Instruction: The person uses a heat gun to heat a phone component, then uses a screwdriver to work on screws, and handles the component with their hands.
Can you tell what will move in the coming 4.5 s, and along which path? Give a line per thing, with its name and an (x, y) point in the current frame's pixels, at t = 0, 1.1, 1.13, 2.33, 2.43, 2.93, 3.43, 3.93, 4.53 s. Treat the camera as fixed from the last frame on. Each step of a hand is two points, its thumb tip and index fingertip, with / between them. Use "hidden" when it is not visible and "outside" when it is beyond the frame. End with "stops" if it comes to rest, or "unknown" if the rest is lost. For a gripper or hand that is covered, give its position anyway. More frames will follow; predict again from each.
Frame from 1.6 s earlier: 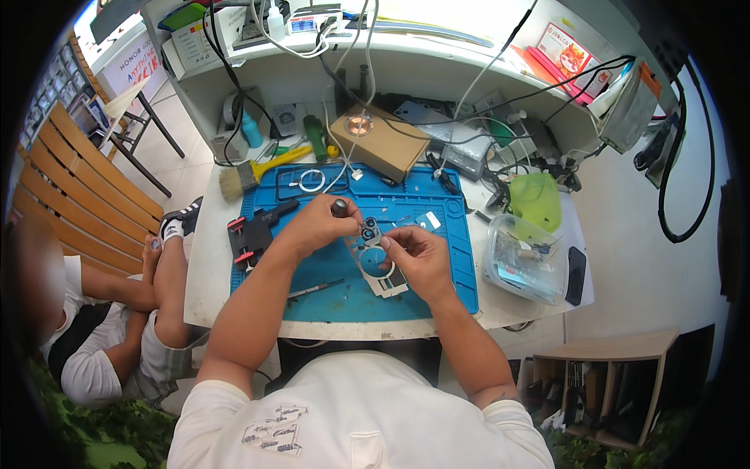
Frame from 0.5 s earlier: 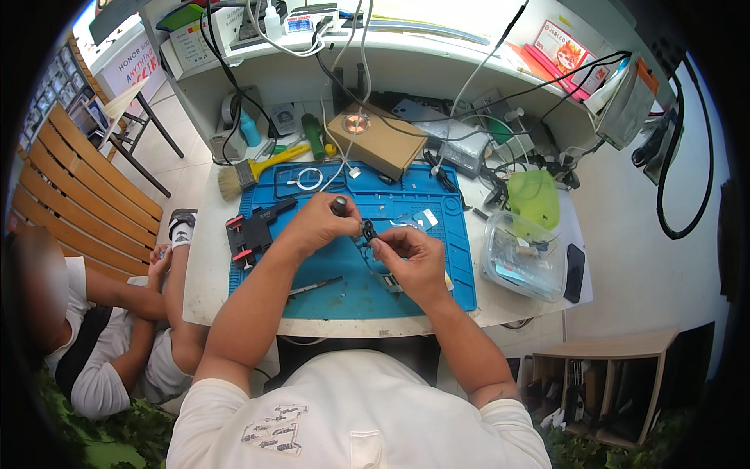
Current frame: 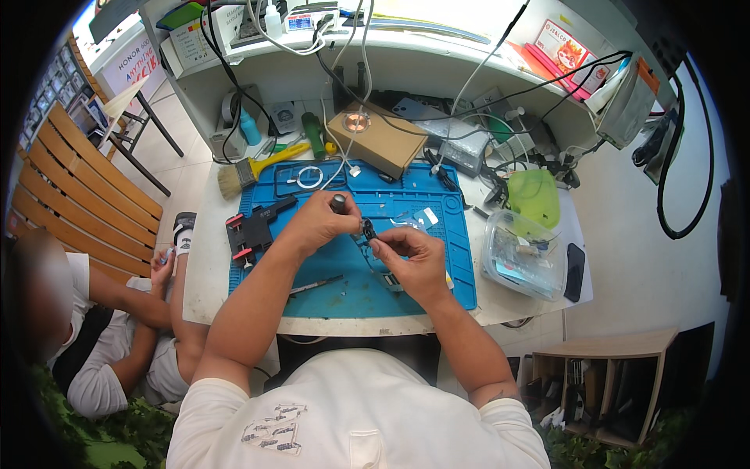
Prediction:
silver phone midframe with round cutout: (377, 258) (389, 242) (388, 241) (388, 245) (388, 245) (388, 242) (388, 246) (389, 249) (385, 258)
left hand: (359, 228)/(354, 222) (367, 226)/(371, 212) (367, 226)/(371, 212) (373, 237)/(379, 225) (374, 236)/(379, 224) (382, 234)/(382, 219) (380, 227)/(381, 217) stops
right hand: (373, 247)/(375, 240) (379, 246)/(382, 235) (381, 242)/(385, 232) (384, 233)/(389, 227) (385, 231)/(390, 227) (390, 223)/(393, 221) (388, 221)/(395, 219) (404, 226)/(398, 213) (401, 232)/(396, 224)

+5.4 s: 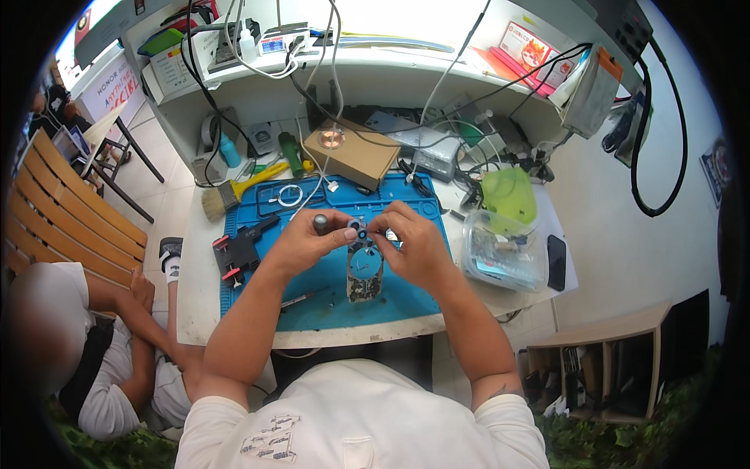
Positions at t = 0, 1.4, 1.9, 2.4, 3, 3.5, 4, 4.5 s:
silver phone midframe with round cutout: (364, 263) (347, 251) (358, 261) (354, 256) (350, 261) (356, 268) (359, 280) (361, 279)
dark gray screwdriver: (320, 225) (311, 216) (313, 225) (334, 233) (340, 246) (347, 252) hidden hidden
left hand: (356, 234)/(357, 230) (343, 222)/(346, 219) (347, 228)/(348, 226) (357, 237)/(350, 227) (358, 238)/(354, 232) (359, 245)/(356, 239) (358, 258)/(355, 244) (362, 258)/(356, 244)
right hand: (373, 237)/(373, 229) (383, 256)/(378, 248) (369, 241)/(366, 230) (366, 237)/(358, 231) (367, 243)/(356, 236) (365, 251)/(355, 243) (374, 246)/(361, 250) (376, 243)/(367, 251)

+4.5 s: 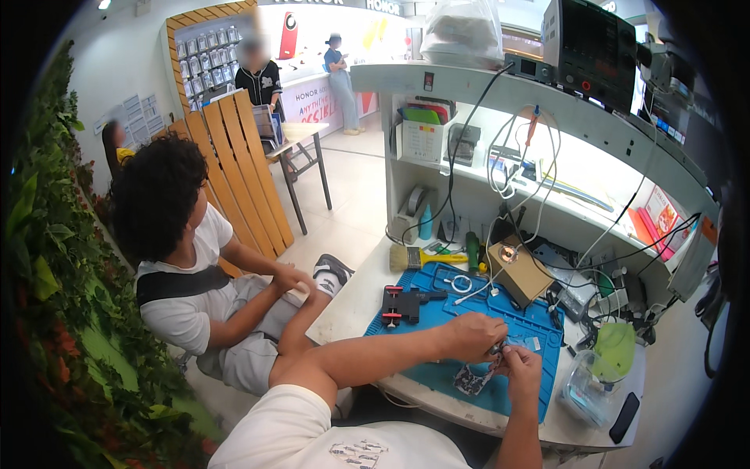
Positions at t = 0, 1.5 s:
left hand: (492, 354)/(494, 341) (427, 336)/(425, 330)
right hand: (507, 347)/(497, 351) (458, 445)/(480, 431)

